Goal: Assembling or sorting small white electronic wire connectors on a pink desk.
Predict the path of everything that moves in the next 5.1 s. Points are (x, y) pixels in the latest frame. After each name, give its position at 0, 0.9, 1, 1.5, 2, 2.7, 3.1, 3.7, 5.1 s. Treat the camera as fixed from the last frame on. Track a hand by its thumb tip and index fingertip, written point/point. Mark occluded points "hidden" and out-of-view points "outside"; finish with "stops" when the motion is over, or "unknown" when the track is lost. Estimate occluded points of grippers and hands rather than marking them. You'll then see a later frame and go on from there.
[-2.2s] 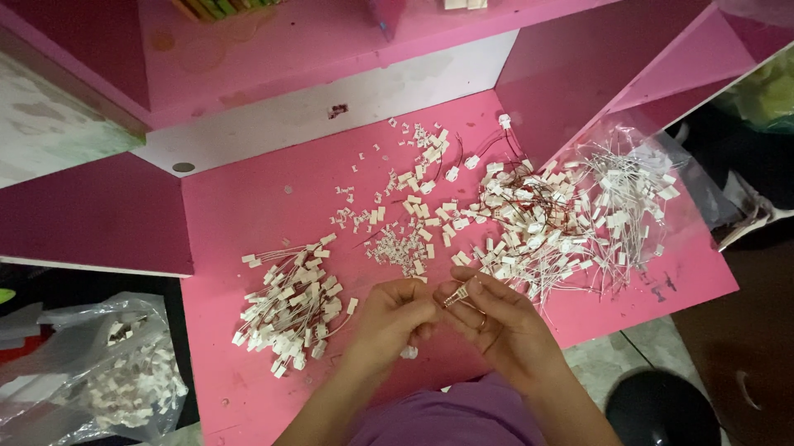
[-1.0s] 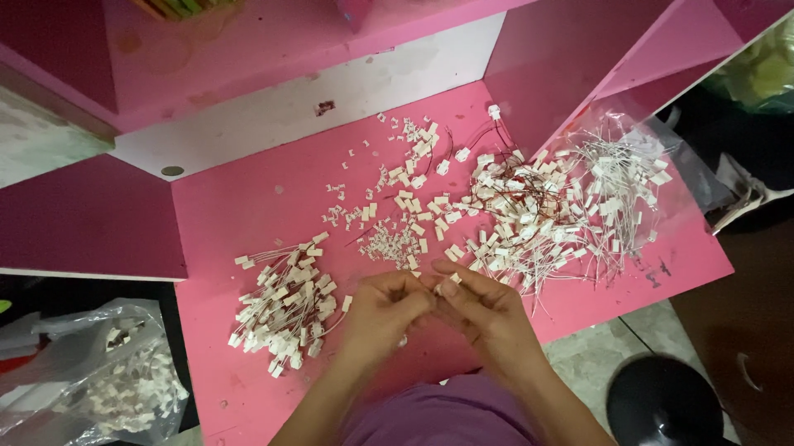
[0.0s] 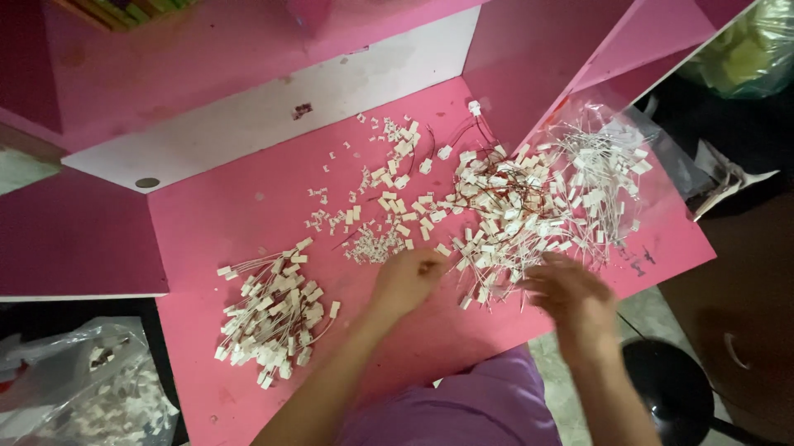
white plug with red and black wires: hidden (504, 344) (493, 340) (499, 352) (483, 365) (505, 321) (501, 324) (496, 322) (420, 293)
white plug with white wires: hidden hidden hidden (426, 250) (432, 268) (425, 319) (412, 319) (424, 300) hidden
left hand: (449, 271)/(449, 268) (450, 255)/(439, 252) (444, 249)/(438, 244) (405, 227)/(410, 225) (428, 242)/(437, 239) (453, 281)/(459, 282) (450, 274)/(456, 283) (441, 273)/(444, 282) (433, 274)/(428, 283)
right hand: (556, 266)/(545, 257) (513, 277)/(504, 281) (496, 275)/(486, 272) (451, 287)/(442, 289) (434, 297)/(426, 305) (472, 245)/(462, 256) (468, 248)/(456, 256) (460, 255)/(449, 265) (465, 249)/(452, 240)

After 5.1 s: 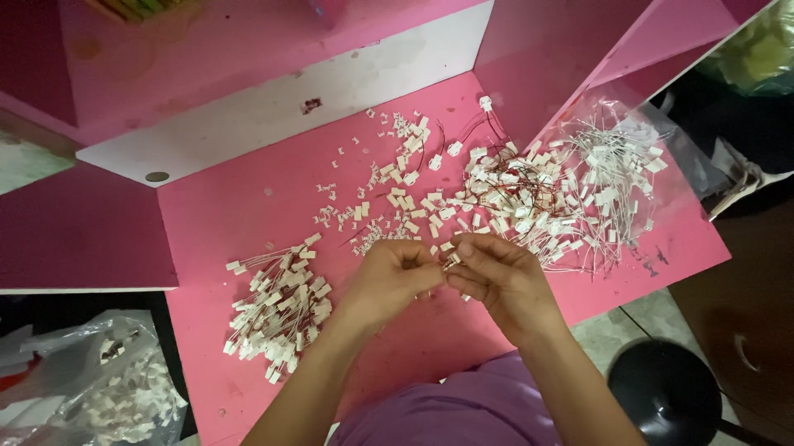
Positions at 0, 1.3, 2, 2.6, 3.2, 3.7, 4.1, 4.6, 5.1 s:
white plug with red and black wires: (426, 294) (422, 308) hidden hidden (441, 271) (443, 249) (441, 245) hidden hidden
small white connector housing: (453, 259) (451, 260) (447, 264) (447, 268) (466, 275) hidden hidden hidden (449, 268)
white plug with white wires: hidden hidden hidden hidden (447, 281) (507, 263) (474, 276) (447, 283) (456, 288)
left hand: (439, 275)/(433, 284) (440, 273)/(433, 284) (438, 273)/(438, 277) (434, 273)/(437, 275) (430, 290)/(439, 289) (388, 274)/(390, 272) (395, 274)/(389, 271) (436, 262)/(434, 252) (448, 273)/(450, 256)
right hand: (471, 250)/(458, 240) (466, 248)/(458, 244) (462, 255)/(456, 251) (464, 262)/(458, 258) (467, 291)/(455, 266) (502, 267)/(495, 264) (480, 262)/(471, 262) (456, 265)/(441, 267) (462, 270)/(449, 274)

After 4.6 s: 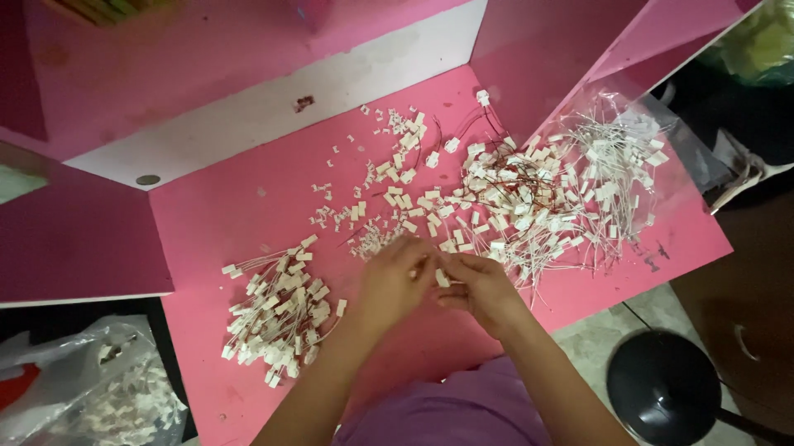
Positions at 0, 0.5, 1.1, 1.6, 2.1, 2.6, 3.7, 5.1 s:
small white connector housing: hidden (442, 262) (462, 275) (463, 279) (464, 279) (458, 279) (447, 295) (448, 292)
white plug with white wires: (442, 278) (450, 282) (452, 223) (426, 247) (424, 247) (415, 245) (394, 269) hidden
left hand: (429, 257)/(427, 246) (441, 268)/(443, 251) (452, 287)/(460, 266) (452, 290)/(462, 270) (451, 295)/(451, 282) (452, 290)/(457, 275) (442, 305)/(442, 294) (442, 279)/(447, 267)
right hand: (450, 259)/(435, 261) (456, 264)/(443, 269) (468, 285)/(467, 270) (475, 282)/(473, 276) (477, 280)/(475, 277) (472, 278)/(463, 269) (463, 292)/(459, 290) (455, 277)/(445, 286)

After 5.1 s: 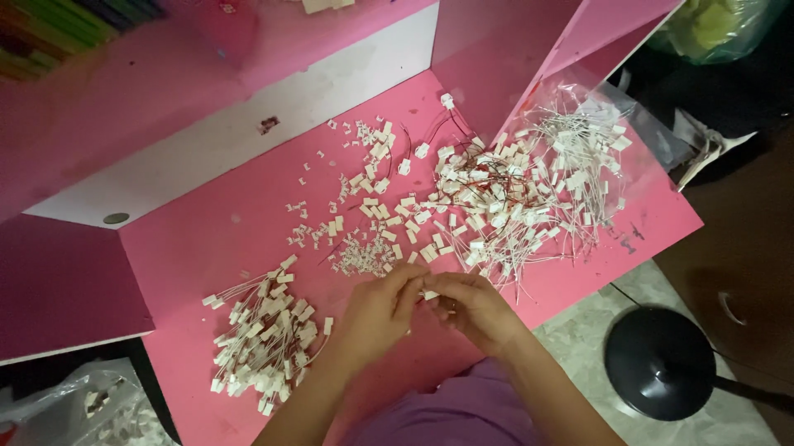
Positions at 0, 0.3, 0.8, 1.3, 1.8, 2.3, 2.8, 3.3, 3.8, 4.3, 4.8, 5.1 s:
white plug with red and black wires: hidden hidden (392, 294) (395, 291) (393, 289) (403, 330) hidden hidden hidden hidden hidden hidden
small white connector housing: (428, 295) (431, 299) (429, 284) (429, 285) (432, 280) (431, 282) (435, 281) (399, 298) hidden hidden hidden hidden
white plug with red and black wires: (382, 186) (382, 186) (382, 186) (382, 186) (382, 186) (382, 186) (382, 186) (382, 186) hidden hidden hidden (446, 258)
left hand: (419, 283)/(424, 271) (418, 293)/(425, 278) (418, 291)/(423, 277) (421, 293)/(422, 286) (419, 284)/(423, 269) (426, 286)/(431, 268) (431, 294)/(430, 278) (378, 309)/(385, 292) (341, 216)/(335, 222) (377, 168)/(386, 177) (420, 217)/(427, 214) (463, 211)/(469, 213)
right hand: (434, 280)/(426, 290) (436, 288)/(426, 295) (443, 280)/(437, 278) (440, 287)/(428, 283) (452, 275)/(440, 270) (442, 279)/(431, 283) (447, 269)/(446, 271) (412, 293)/(407, 297) (420, 238)/(417, 225) (430, 205)/(420, 204) (430, 257)/(428, 233) (465, 268)/(455, 252)

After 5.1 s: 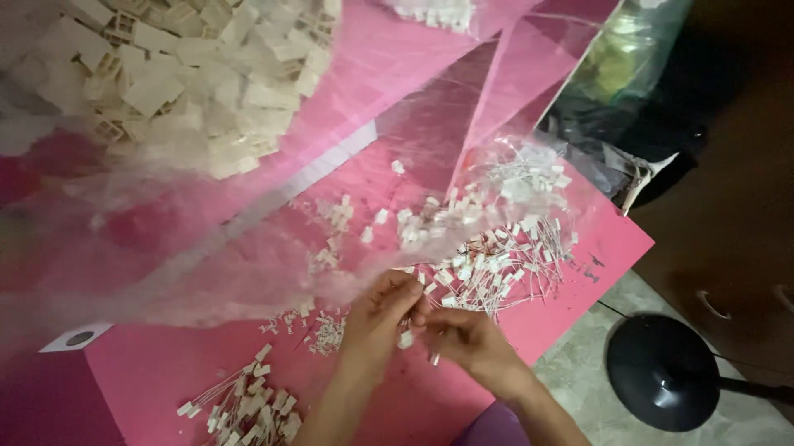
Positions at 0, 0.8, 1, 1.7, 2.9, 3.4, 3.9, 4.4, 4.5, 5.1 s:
small white connector housing: hidden (451, 317) (449, 318) (457, 321) (462, 328) (462, 338) (454, 333) (437, 334) (438, 336) (424, 343)
left hand: (413, 286)/(420, 286) (443, 317)/(440, 318) (440, 318)/(438, 318) (436, 336)/(433, 338) (444, 353)/(436, 354) (436, 354)/(434, 355) (440, 347)/(431, 348) (424, 344)/(422, 351) (424, 344)/(418, 350) (412, 351)/(407, 360)
right hand: (429, 339)/(417, 325) (461, 306)/(450, 306) (461, 307)/(451, 309) (472, 334)/(454, 305) (481, 321)/(463, 315) (479, 329)/(460, 328) (462, 326)/(448, 325) (448, 327)/(432, 328) (446, 329)/(433, 330) (432, 335)/(419, 336)

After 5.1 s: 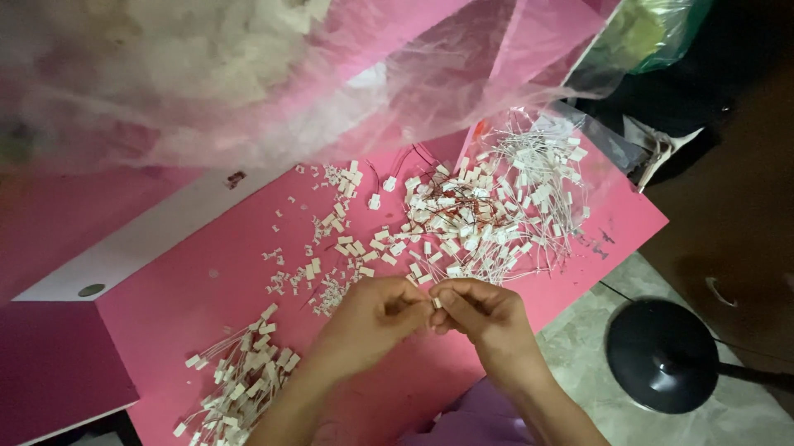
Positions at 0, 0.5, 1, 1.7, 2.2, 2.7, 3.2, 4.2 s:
white plug with red and black wires: hidden (405, 353) (389, 349) hidden hidden hidden (402, 363) (411, 365)
small white connector housing: (437, 302) (437, 320) (421, 325) (406, 317) (409, 309) (414, 311) (433, 343) (414, 282)
left hand: (424, 309)/(418, 317) (352, 313)/(356, 311) (359, 312)/(356, 302) (391, 311)/(397, 294) (398, 316)/(403, 297) (405, 318)/(410, 304) (418, 262)/(426, 263) (408, 275)/(405, 282)
right hand: (446, 296)/(432, 295) (441, 306)/(432, 314) (422, 313)/(417, 318) (411, 311)/(403, 311) (421, 304)/(419, 303) (424, 303)/(424, 307) (436, 330)/(431, 335) (422, 285)/(413, 291)

